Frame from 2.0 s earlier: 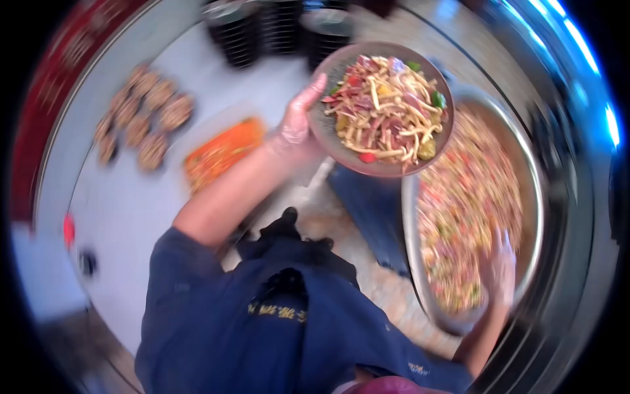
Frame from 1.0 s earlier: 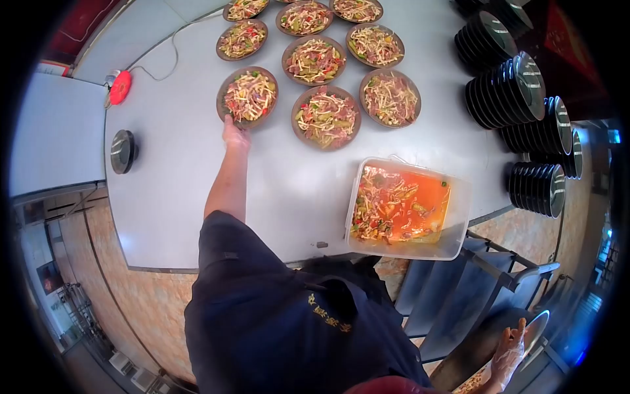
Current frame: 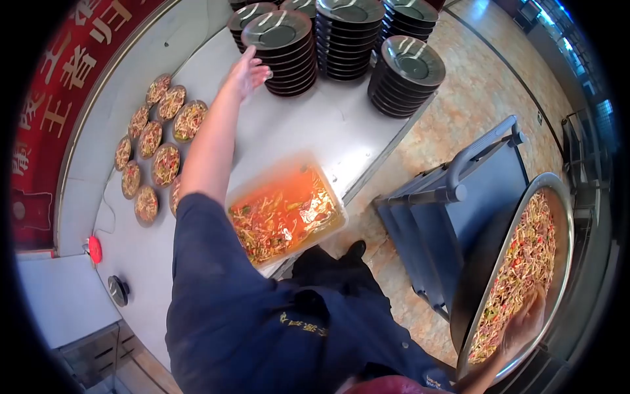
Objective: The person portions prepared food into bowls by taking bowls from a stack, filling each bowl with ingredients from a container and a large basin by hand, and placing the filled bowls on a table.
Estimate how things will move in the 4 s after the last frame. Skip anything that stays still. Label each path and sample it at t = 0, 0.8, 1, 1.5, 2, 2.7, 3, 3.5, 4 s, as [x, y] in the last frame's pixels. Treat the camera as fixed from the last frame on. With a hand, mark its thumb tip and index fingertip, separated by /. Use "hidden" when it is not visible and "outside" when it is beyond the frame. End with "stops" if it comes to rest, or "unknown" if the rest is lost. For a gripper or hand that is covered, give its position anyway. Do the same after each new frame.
dark glazed ceramic bowl: [277, 31] [273, 12] [262, 19] [201, 200] [199, 272] [225, 241] [207, 254] [205, 248] [215, 251]
left hand: [252, 52]/[257, 61] [288, 12]/[281, 4] [281, 13]/[269, 4] [187, 222]/[192, 210] [205, 295]/[206, 277] [226, 264]/[228, 251] [203, 271]/[208, 257] [193, 254]/[199, 242] [197, 257]/[212, 245]
right hand: [531, 296]/[539, 286] [499, 337]/[509, 329] [488, 327]/[496, 319] [289, 211]/[291, 194] [243, 257]/[243, 243] [235, 254]/[236, 244] [243, 249]/[246, 242] [238, 234]/[237, 224] [205, 257]/[202, 248]

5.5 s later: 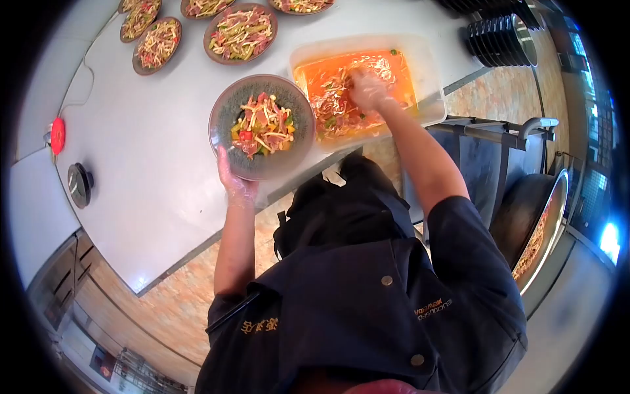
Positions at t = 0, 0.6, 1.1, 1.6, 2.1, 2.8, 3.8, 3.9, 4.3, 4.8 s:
dark glazed ceramic bowl: [262, 127] [260, 127] [264, 120] [264, 129] [262, 128] [263, 126] [109, 354] outside [495, 382] [494, 342]
left hand: [218, 149]/[233, 132] [218, 149]/[232, 133] [219, 142]/[235, 124] [220, 152]/[237, 134] [222, 153]/[237, 134] [224, 146]/[244, 128] [77, 360]/outside outside [511, 391]/[515, 358] [516, 327]/[506, 321]
right hand: [352, 87]/[351, 76] [346, 97]/[339, 93] [387, 75]/[388, 66] [395, 78]/[395, 70] [371, 104]/[372, 92] [313, 148]/[312, 135] outside [462, 359]/[474, 356] [422, 349]/[436, 339] outside

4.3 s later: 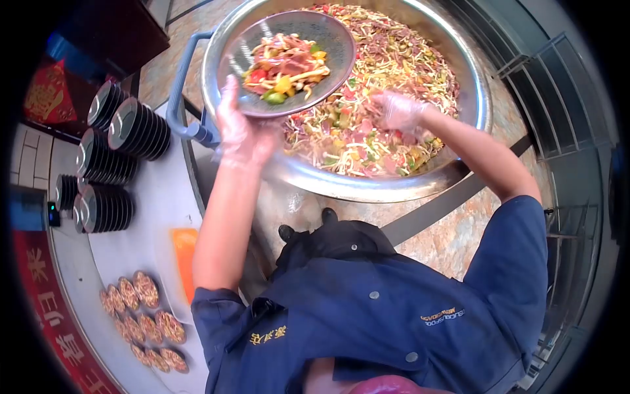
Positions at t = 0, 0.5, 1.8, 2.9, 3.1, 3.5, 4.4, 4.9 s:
dark glazed ceramic bowl: [286, 64] [314, 65] [320, 64] [325, 71] [323, 71] [328, 64] [324, 62] [334, 72]
left hand: [233, 74]/[259, 67] [287, 60]/[304, 63] [285, 55]/[306, 60] [289, 52]/[312, 65] [289, 53]/[311, 66] [285, 51]/[314, 52] [279, 50]/[303, 48] [283, 51]/[313, 53]
right hand: [380, 125]/[377, 112] [401, 76]/[397, 64] [378, 142]/[366, 119] [340, 53]/[332, 43] [345, 37]/[340, 32] [433, 99]/[427, 84] [370, 57]/[362, 25] [320, 82]/[301, 63]

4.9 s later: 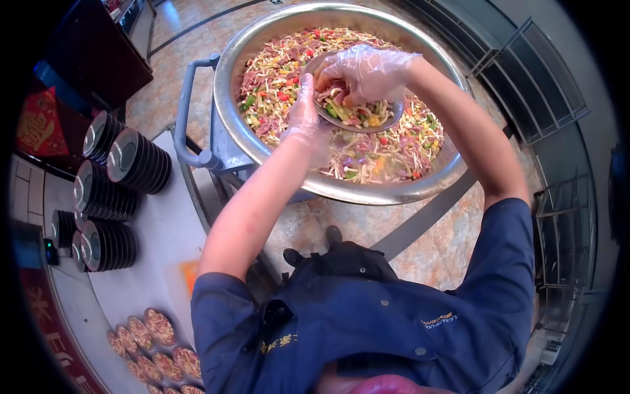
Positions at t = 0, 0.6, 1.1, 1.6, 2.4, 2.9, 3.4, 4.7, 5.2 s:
dark glazed ceramic bowl: [352, 94] [260, 122] [216, 367] [234, 383] stops
dark glazed ceramic bowl: [90, 244] [90, 244] [90, 244] [90, 244] [90, 244] [90, 244] [89, 240] [179, 215] [179, 215]
left hand: [305, 76]/[326, 77] [188, 203]/[214, 170] outside outside [113, 276]/[119, 271] [86, 242]/[90, 245] [78, 246]/[81, 242] [133, 206]/[119, 198] unknown
right hand: [346, 102]/[326, 86] [395, 95]/[390, 91] [372, 88]/[362, 78] [347, 96]/[340, 85] [374, 92]/[363, 81] [379, 73]/[369, 54] [368, 67]/[363, 52] [381, 123]/[379, 96] [391, 84]/[388, 58]

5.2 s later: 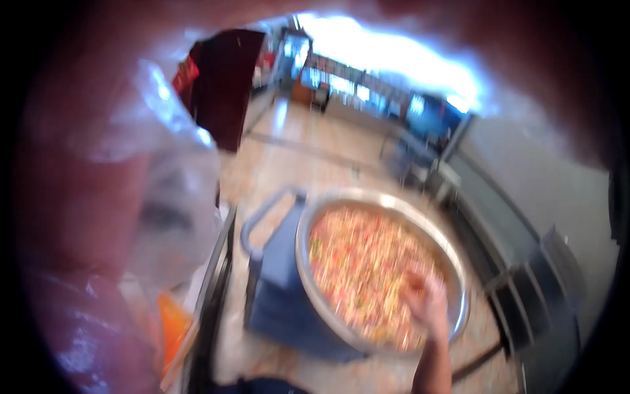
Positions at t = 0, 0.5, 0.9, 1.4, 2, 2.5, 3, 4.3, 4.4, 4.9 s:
dark glazed ceramic bowl: [177, 267] [177, 267] [177, 267] [177, 267] [177, 267] [177, 267] [177, 267] [219, 265] [220, 257] [189, 311]
right hand: [405, 288]/[412, 270] [412, 283]/[417, 266] [428, 278]/[433, 261] [431, 269]/[436, 255] [425, 271]/[429, 257] [417, 257]/[420, 245] [411, 255]/[413, 245] [372, 219]/[367, 210] [360, 216]/[355, 206] [254, 292]/[241, 286]

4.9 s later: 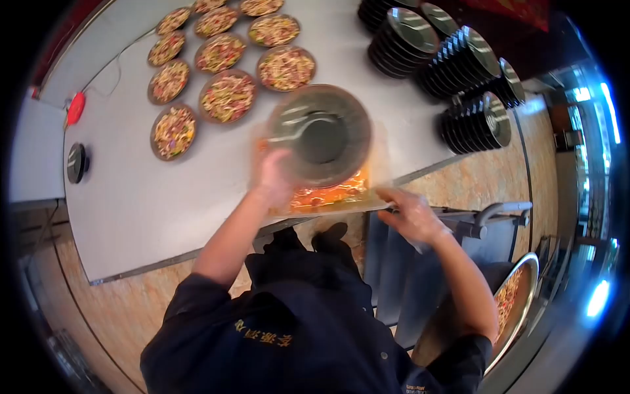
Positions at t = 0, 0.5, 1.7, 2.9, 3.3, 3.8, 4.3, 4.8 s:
dark glazed ceramic bowl: [319, 136] [201, 222] [247, 248] [272, 248] [269, 248] [268, 250] [270, 251] [262, 251]
clear plastic tub with orange sauce: [325, 182] [325, 182] [325, 182] [325, 182] [325, 182] [325, 182] [325, 182] [316, 163]
left hand: [286, 152]/[296, 151] [188, 247]/[192, 233] [247, 262]/[224, 246] [250, 261]/[256, 251] [251, 260]/[254, 253] [250, 260]/[255, 252] [251, 262]/[258, 252] [233, 265]/[245, 251]
right hand: [384, 214]/[382, 191] [261, 198]/[267, 190] [266, 216]/[269, 212] [278, 194]/[283, 183] [284, 164]/[282, 149] [268, 208]/[261, 207] [272, 233]/[257, 232] [354, 169]/[358, 164]

